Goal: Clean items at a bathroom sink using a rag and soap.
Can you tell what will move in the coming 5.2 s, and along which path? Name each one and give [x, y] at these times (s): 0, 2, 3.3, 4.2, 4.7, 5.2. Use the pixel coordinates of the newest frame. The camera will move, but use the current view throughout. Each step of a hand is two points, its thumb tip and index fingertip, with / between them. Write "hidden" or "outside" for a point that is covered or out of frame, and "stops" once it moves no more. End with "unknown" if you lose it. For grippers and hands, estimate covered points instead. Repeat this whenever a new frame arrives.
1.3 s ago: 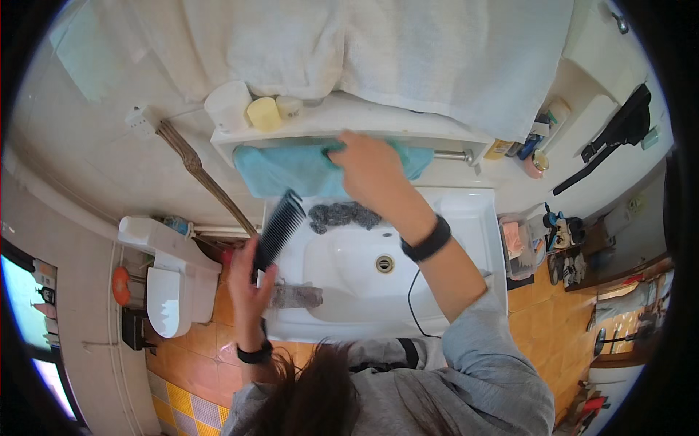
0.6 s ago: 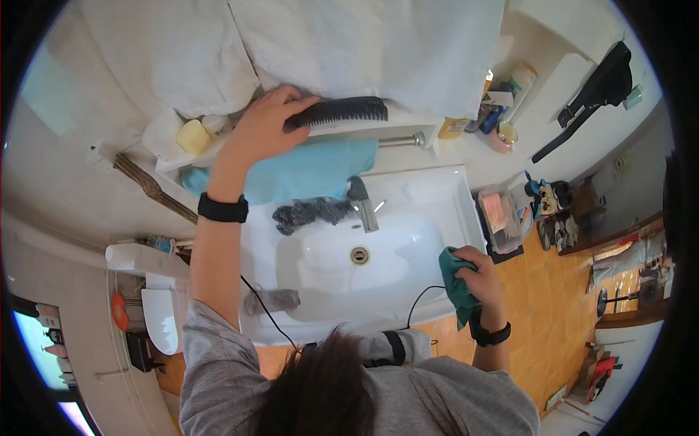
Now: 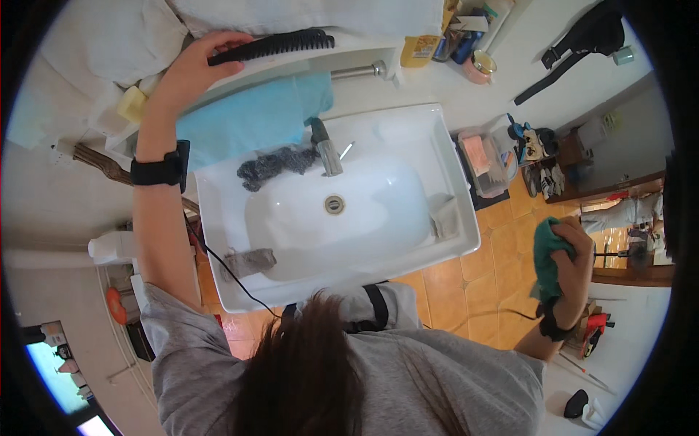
black comb: [273, 45] [256, 55] stops
green rag: [549, 257] [278, 256] stops
gray-brown cloth: [250, 262] [273, 276] [280, 278] [295, 254] [314, 253] [324, 245]
left hand: [240, 67]/[249, 41] [257, 285]/[254, 279] [256, 285]/[258, 277] [280, 258]/[278, 250] [277, 264]/[274, 259] [311, 254]/[309, 240]
right hand: [556, 253]/[553, 228] [284, 277]/[284, 249] [290, 266]/[291, 254] [298, 265]/[296, 250] [331, 218]/[331, 215] [316, 225]/[313, 220]

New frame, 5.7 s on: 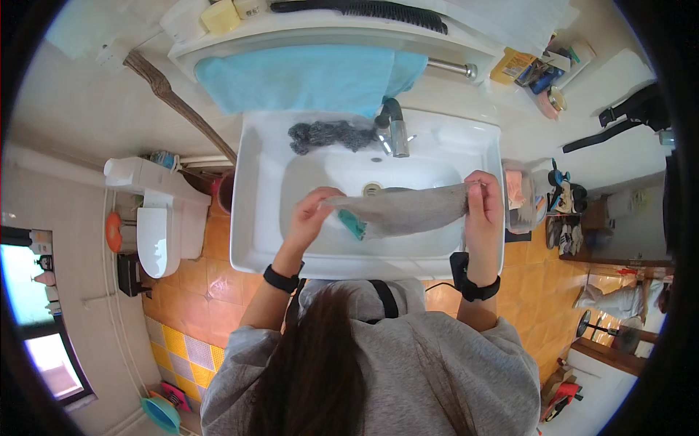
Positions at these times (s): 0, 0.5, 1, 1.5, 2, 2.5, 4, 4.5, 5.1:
gray-brown cloth: [404, 210] [427, 184] [386, 223] [380, 222] [381, 219] [379, 212] [394, 190] [389, 207] [385, 209]
left hand: [336, 208]/[339, 196] [357, 172]/[365, 162] [336, 257]/[344, 251] [353, 197]/[350, 197] [350, 213]/[335, 205] [344, 219]/[339, 220] [349, 202]/[351, 197] [348, 199]/[344, 195] [354, 204]/[348, 198]
right hand: [466, 186]/[466, 178] [483, 181]/[487, 174] [421, 264]/[421, 258] [413, 215]/[414, 211] [406, 230]/[416, 217] [409, 239]/[409, 230] [432, 208]/[429, 205] [417, 206]/[416, 204] [403, 212]/[410, 207]

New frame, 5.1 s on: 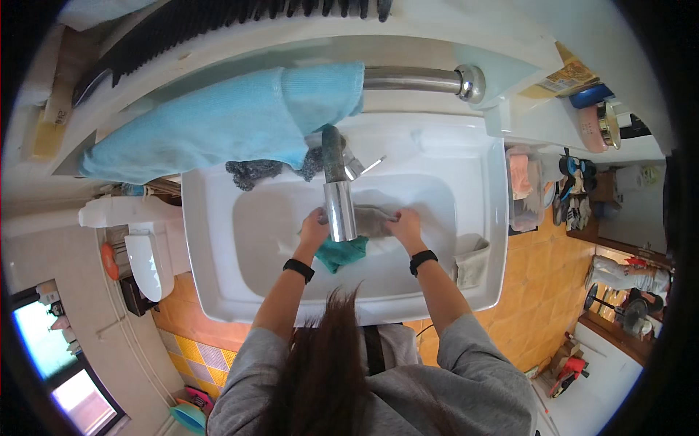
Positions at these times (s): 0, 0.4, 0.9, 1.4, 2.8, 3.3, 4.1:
gray-brown cloth: [367, 221] [366, 229] [324, 256] [325, 314] [312, 283] [292, 266] [212, 191]
left hand: [330, 220]/[323, 211] [339, 234]/[328, 217] [277, 242]/[279, 235] [320, 321]/[328, 303] [297, 277]/[291, 263] [288, 260]/[287, 249] [234, 191]/[218, 173]
right hand: [388, 223]/[397, 216] [372, 228]/[376, 215] [372, 246]/[372, 231] [341, 302]/[329, 269] [331, 276]/[334, 251] [297, 259]/[311, 239] [351, 245]/[357, 239]

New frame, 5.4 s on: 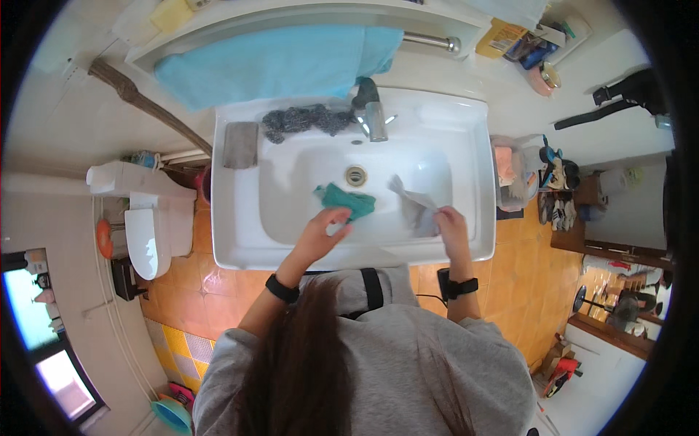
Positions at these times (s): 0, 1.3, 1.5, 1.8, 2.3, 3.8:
light gray cloth: [417, 208] [317, 236] [280, 237] [265, 237] [261, 238] [252, 250]
left hand: [351, 229]/[347, 209] [273, 225]/[269, 214] [247, 239]/[238, 228] [238, 238]/[229, 223] [236, 241]/[235, 237] [250, 292]/[250, 289]
right hand: [437, 215]/[437, 215] [351, 207]/[348, 201] [307, 217]/[308, 213] [288, 214]/[283, 206] [297, 218]/[293, 211] [312, 259]/[306, 256]

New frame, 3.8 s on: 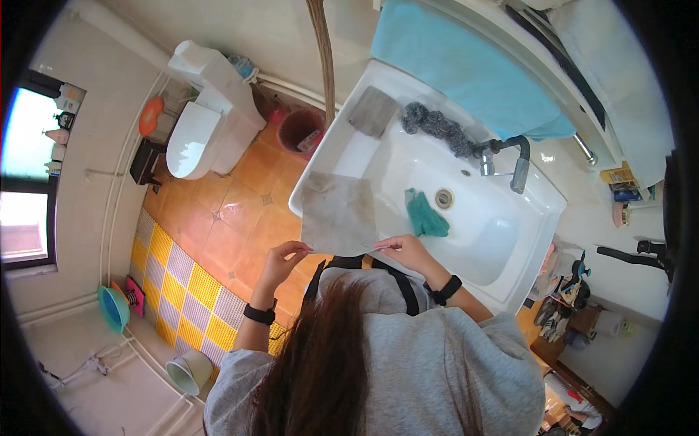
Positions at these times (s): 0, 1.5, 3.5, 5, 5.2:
light gray cloth: [339, 214] [346, 217] [384, 177] [373, 113] [373, 113]
left hand: [305, 251]/[306, 247] [309, 199]/[310, 194] [370, 167]/[368, 155] [428, 142]/[426, 118] [427, 155]/[420, 132]
right hand: [382, 250]/[377, 244] [373, 193]/[369, 192] [399, 167]/[394, 166] [446, 159]/[454, 146] [439, 159]/[451, 144]

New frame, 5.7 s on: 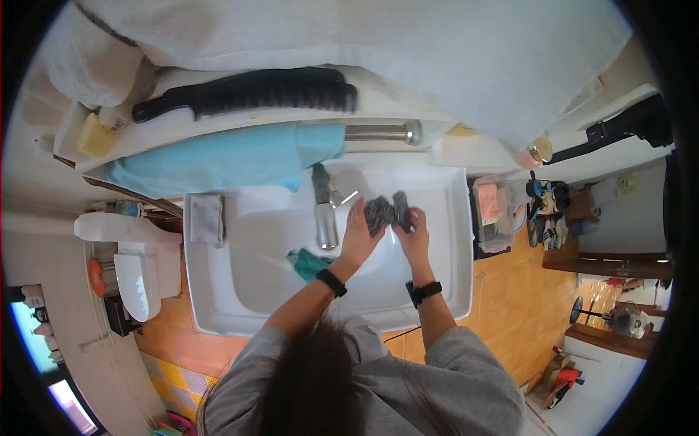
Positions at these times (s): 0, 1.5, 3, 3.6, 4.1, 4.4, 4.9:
green rag: [309, 264] [322, 270] [320, 271] [323, 269] [322, 269] [317, 282] [301, 300]
steel wool scrubbers: [388, 213] [365, 179] [377, 187] [368, 180] stops
left hand: [381, 226]/[363, 204] [309, 274]/[311, 271] [318, 280]/[315, 270] [322, 276]/[320, 269] [328, 283]/[326, 266] [312, 290]/[305, 273] [295, 284]/[298, 278]
right hand: [393, 225]/[409, 208] [392, 196]/[397, 184] [378, 194]/[407, 186] [370, 195]/[396, 179] [336, 265]/[333, 247] [328, 270]/[327, 254] [314, 281]/[316, 266]

